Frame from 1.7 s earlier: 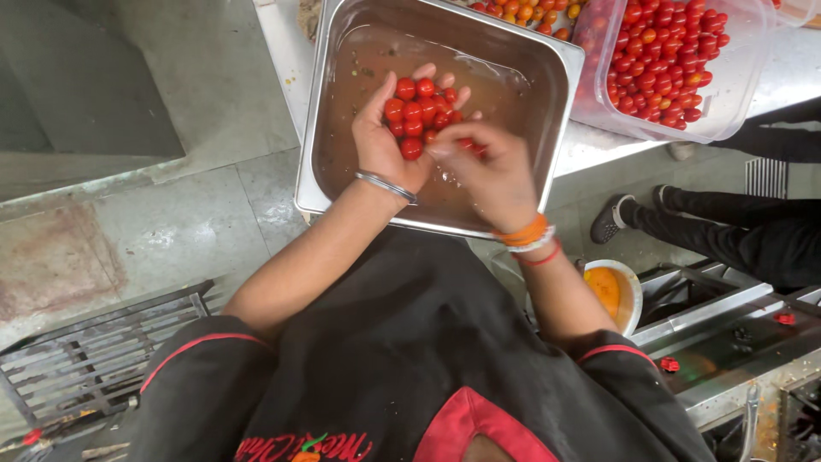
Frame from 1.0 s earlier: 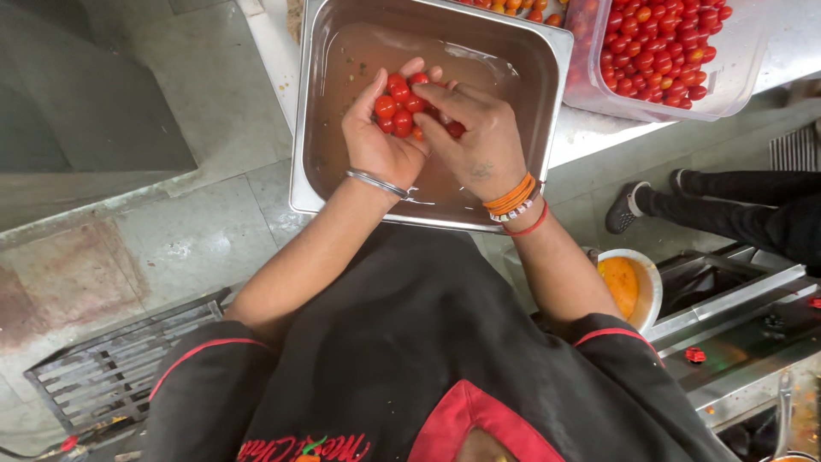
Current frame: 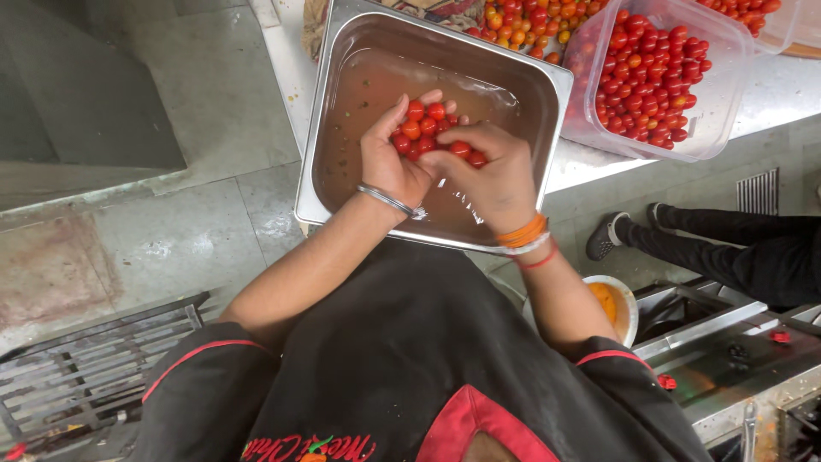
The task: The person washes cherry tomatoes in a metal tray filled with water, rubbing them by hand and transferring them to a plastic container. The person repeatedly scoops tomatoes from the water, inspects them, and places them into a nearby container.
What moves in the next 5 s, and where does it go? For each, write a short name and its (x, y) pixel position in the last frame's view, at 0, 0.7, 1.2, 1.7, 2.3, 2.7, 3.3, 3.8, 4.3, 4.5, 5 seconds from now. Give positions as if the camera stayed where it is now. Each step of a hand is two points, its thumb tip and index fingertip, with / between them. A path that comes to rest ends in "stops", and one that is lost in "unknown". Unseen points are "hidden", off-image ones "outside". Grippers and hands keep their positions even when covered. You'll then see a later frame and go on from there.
small bunch of red cherry tomatoes: hidden hidden hidden (485, 133) (451, 149) (494, 131) (434, 149) (448, 153) (464, 157) (431, 157) (461, 153)
left hand: (400, 97)/(435, 94) (394, 96)/(428, 92) (406, 106)/(428, 109) (390, 97)/(424, 91) (384, 95)/(421, 84) (378, 92)/(415, 85) (383, 95)/(424, 84) (371, 88)/(429, 84) (392, 86)/(429, 88) (378, 84)/(431, 89) (367, 86)/(407, 86)
right hand: (436, 152)/(445, 133) (596, 80)/(589, 64) (430, 133)/(426, 102) (490, 127)/(481, 117) (428, 137)/(434, 118) (517, 114)/(492, 118) (423, 145)/(428, 123) (420, 156)/(423, 130) (454, 134)/(442, 128) (404, 154)/(415, 135) (445, 150)/(456, 147)

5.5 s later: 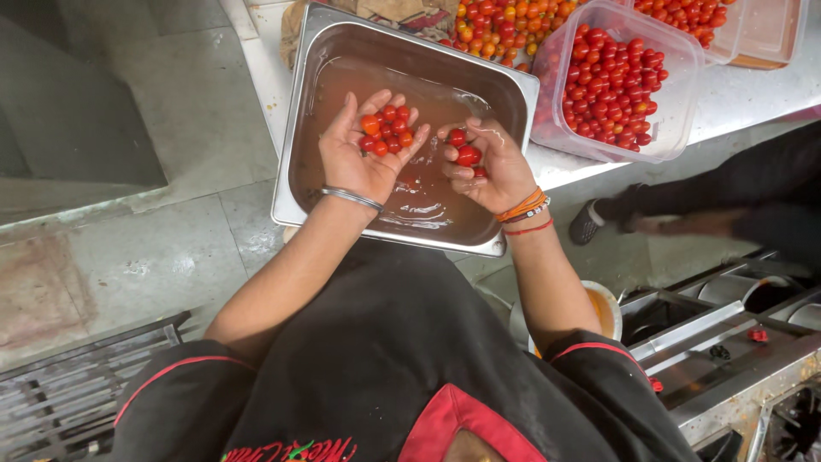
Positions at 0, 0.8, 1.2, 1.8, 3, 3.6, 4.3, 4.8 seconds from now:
handful of cherry tomatoes: (386, 131) (416, 166) (397, 147) (398, 146) (400, 137) (408, 152) (426, 166) (467, 162)
small bunch of red cherry tomatoes: (466, 153) (453, 151) hidden hidden hidden hidden hidden (548, 154)
left hand: (346, 95)/(384, 98) (422, 137)/(425, 140) (379, 110)/(407, 119) (355, 97)/(416, 106) (346, 98)/(408, 87) (371, 101)/(425, 94) (405, 116)/(457, 117) (431, 124)/(479, 119)
right hand: (471, 129)/(446, 137) (457, 123)/(446, 142) (462, 119)/(463, 128) (414, 140)/(411, 131) (404, 164)/(413, 144) (414, 145)/(419, 134) (450, 171)/(455, 153) (522, 144)/(509, 144)

